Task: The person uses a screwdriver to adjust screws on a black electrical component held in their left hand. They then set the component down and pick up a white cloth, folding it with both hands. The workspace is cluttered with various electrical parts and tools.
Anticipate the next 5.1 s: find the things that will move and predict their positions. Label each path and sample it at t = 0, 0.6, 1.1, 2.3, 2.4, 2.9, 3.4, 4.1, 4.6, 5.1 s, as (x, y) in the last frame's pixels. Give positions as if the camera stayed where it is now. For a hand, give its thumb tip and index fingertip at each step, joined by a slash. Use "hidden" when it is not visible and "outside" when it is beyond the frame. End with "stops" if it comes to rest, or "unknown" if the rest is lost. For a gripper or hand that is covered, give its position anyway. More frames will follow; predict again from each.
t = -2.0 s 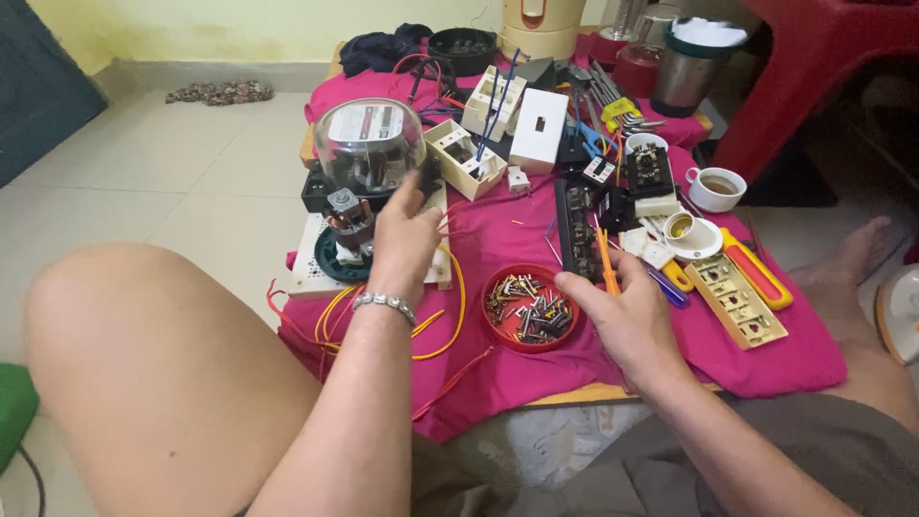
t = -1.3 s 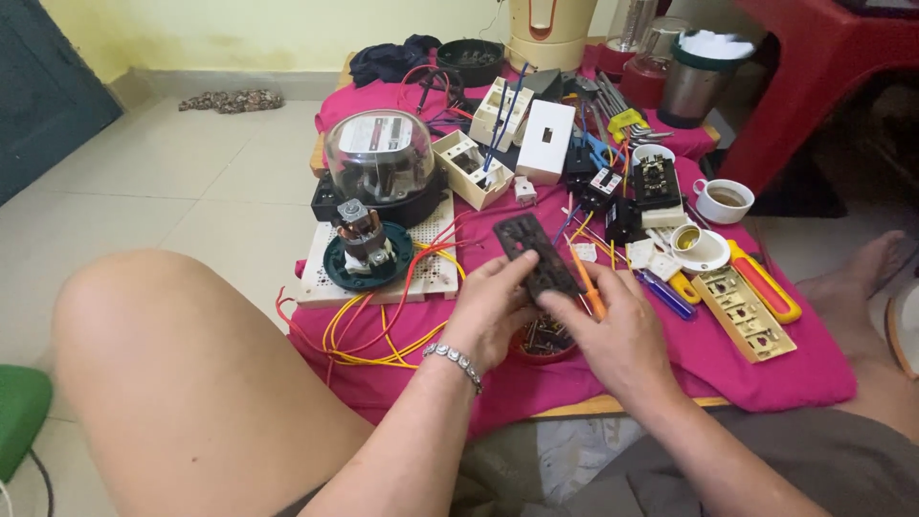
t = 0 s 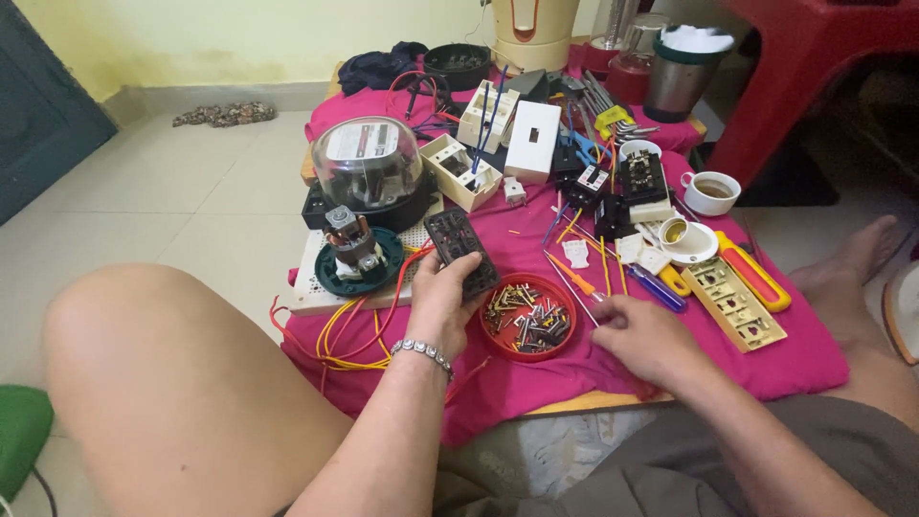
black rectangular switch plate: (461, 251) (461, 250) (460, 251) (462, 236) (461, 232) (480, 243) (488, 249) stops
long red-handled screwdriver: (593, 322) (597, 308) (577, 310) (576, 320) (580, 322) (570, 322) (572, 328) stops
left hand: (477, 253)/(459, 248) (476, 249)/(455, 240) (473, 252)/(445, 239) (457, 256)/(447, 238) (456, 254)/(447, 236) (472, 266)/(466, 243) (480, 271)/(476, 249) stops
right hand: (599, 341)/(595, 320) (607, 317)/(599, 306) (585, 338)/(573, 297) (598, 369)/(590, 333) (604, 371)/(594, 334) (592, 363)/(582, 334) (591, 365)/(585, 338) (587, 363)/(575, 342) (588, 358)/(579, 355) (595, 348)/(584, 369)

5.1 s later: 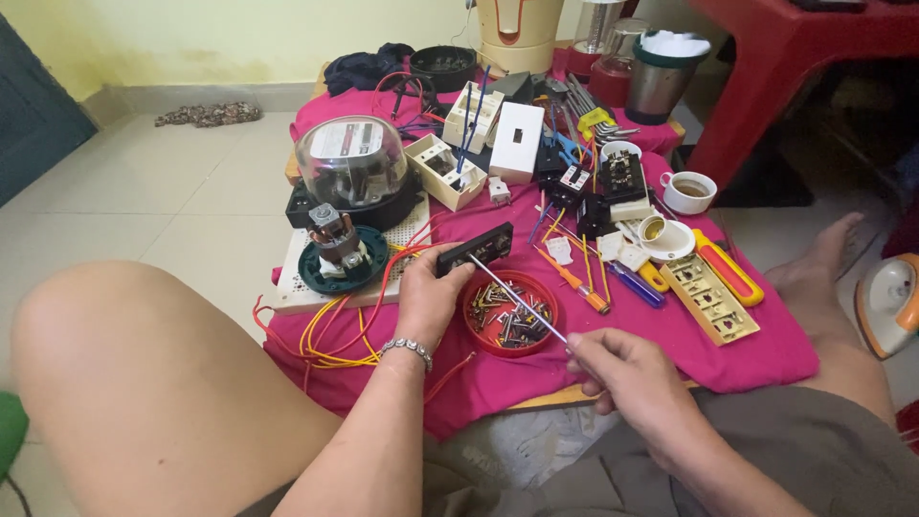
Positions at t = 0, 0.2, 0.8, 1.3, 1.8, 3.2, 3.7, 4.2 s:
right hand: (577, 342)/(567, 363) (569, 345)/(563, 349) (569, 367)/(576, 347) (572, 365)/(581, 345) (575, 364)/(571, 351) (586, 338)/(556, 363) (584, 341)/(551, 358) (585, 341)/(552, 366)

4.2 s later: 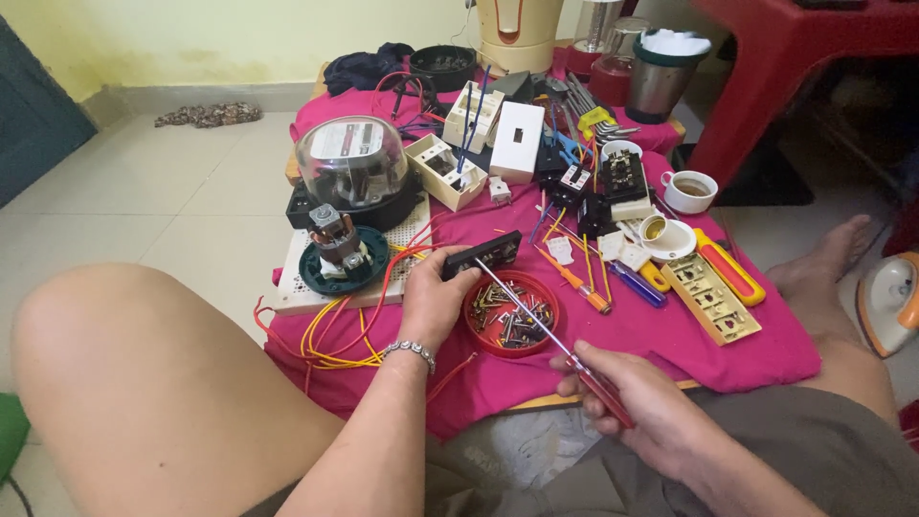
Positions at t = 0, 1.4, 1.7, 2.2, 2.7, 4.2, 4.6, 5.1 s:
black rectangular switch plate: (481, 256) (483, 255) (484, 246) (481, 245) (477, 238) (459, 226) (467, 228) (470, 229)
left hand: (473, 277)/(470, 254) (474, 276)/(470, 252) (474, 268)/(472, 246) (474, 267)/(468, 245) (472, 269)/(462, 248) (464, 263)/(449, 233) (464, 267)/(460, 235) (467, 269)/(462, 237)
right hand: (586, 342)/(553, 367) (584, 350)/(554, 341) (583, 347)/(554, 340) (578, 348)/(554, 334) (565, 361)/(554, 336) (573, 358)/(563, 333) (580, 352)/(563, 335) (584, 347)/(566, 342)

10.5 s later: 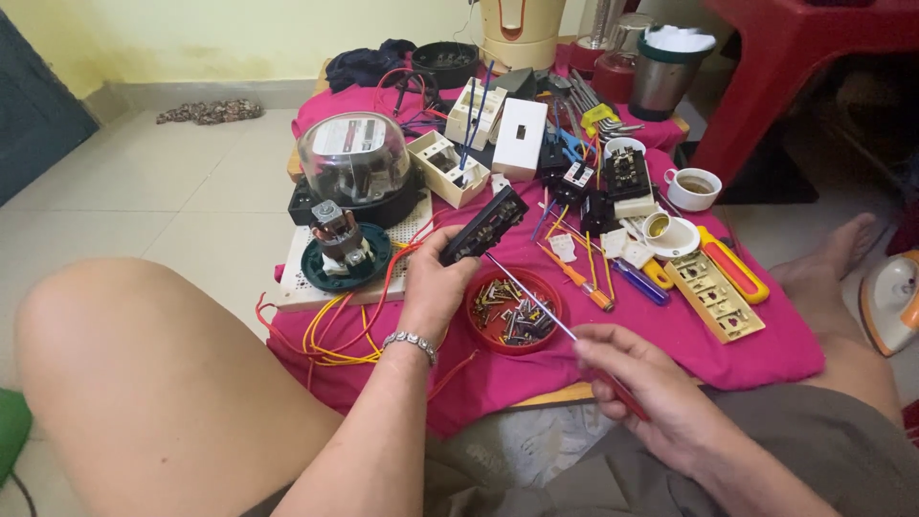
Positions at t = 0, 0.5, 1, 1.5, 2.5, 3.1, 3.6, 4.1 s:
black rectangular switch plate: (484, 227) (485, 230) (486, 231) (487, 227) (487, 226) (489, 225) (486, 227) (439, 220)
left hand: (473, 264)/(473, 235) (475, 264)/(473, 237) (475, 266)/(475, 237) (476, 264)/(474, 235) (477, 268)/(482, 240) (477, 265)/(482, 238) (479, 267)/(481, 244) (444, 238)/(442, 229)
right hand: (584, 347)/(570, 340) (602, 335)/(577, 360) (603, 338)/(577, 344) (597, 342)/(571, 339) (592, 344)/(555, 336) (589, 345)/(551, 334) (589, 346)/(549, 338) (590, 343)/(563, 344)

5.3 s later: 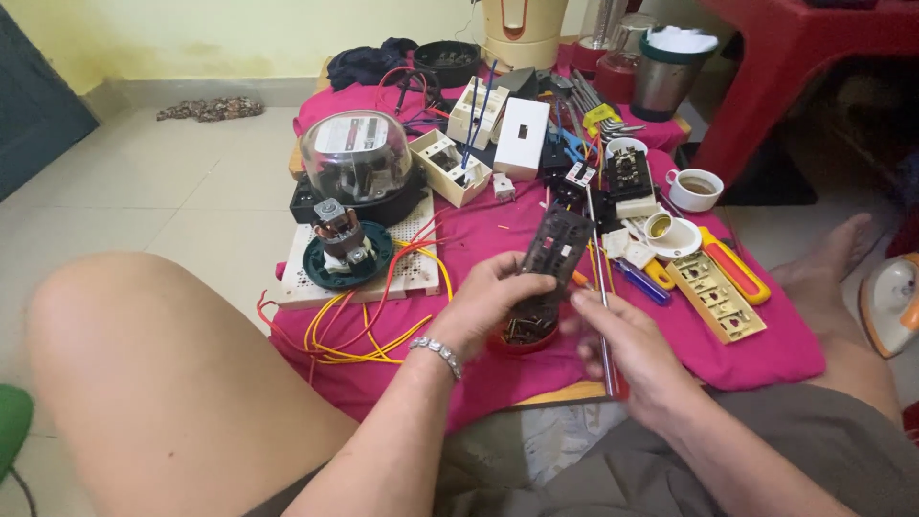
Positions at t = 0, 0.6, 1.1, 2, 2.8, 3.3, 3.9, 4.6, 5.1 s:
black rectangular switch plate: (551, 264) (514, 226) (533, 206) (522, 189) (531, 205) stops
long red-handled screwdriver: (602, 294) (567, 243) (578, 218) (539, 186) (568, 299) (578, 299) (580, 296) (578, 295) (583, 307)
left hand: (543, 283)/(549, 271) (503, 219)/(511, 241) (474, 221)/(485, 229) (481, 244)/(474, 227) (484, 267)/(489, 252) (509, 299)/(531, 286) (514, 296)/(533, 291) (491, 297)/(514, 296) (488, 284)/(503, 275)
right hand: (581, 300)/(564, 299) (533, 245)/(536, 246) (541, 217)/(554, 221) (526, 213)/(531, 190) (557, 319)/(569, 314) (561, 320)/(566, 310) (562, 318)/(567, 307) (561, 320)/(567, 307) (583, 324)/(577, 297)

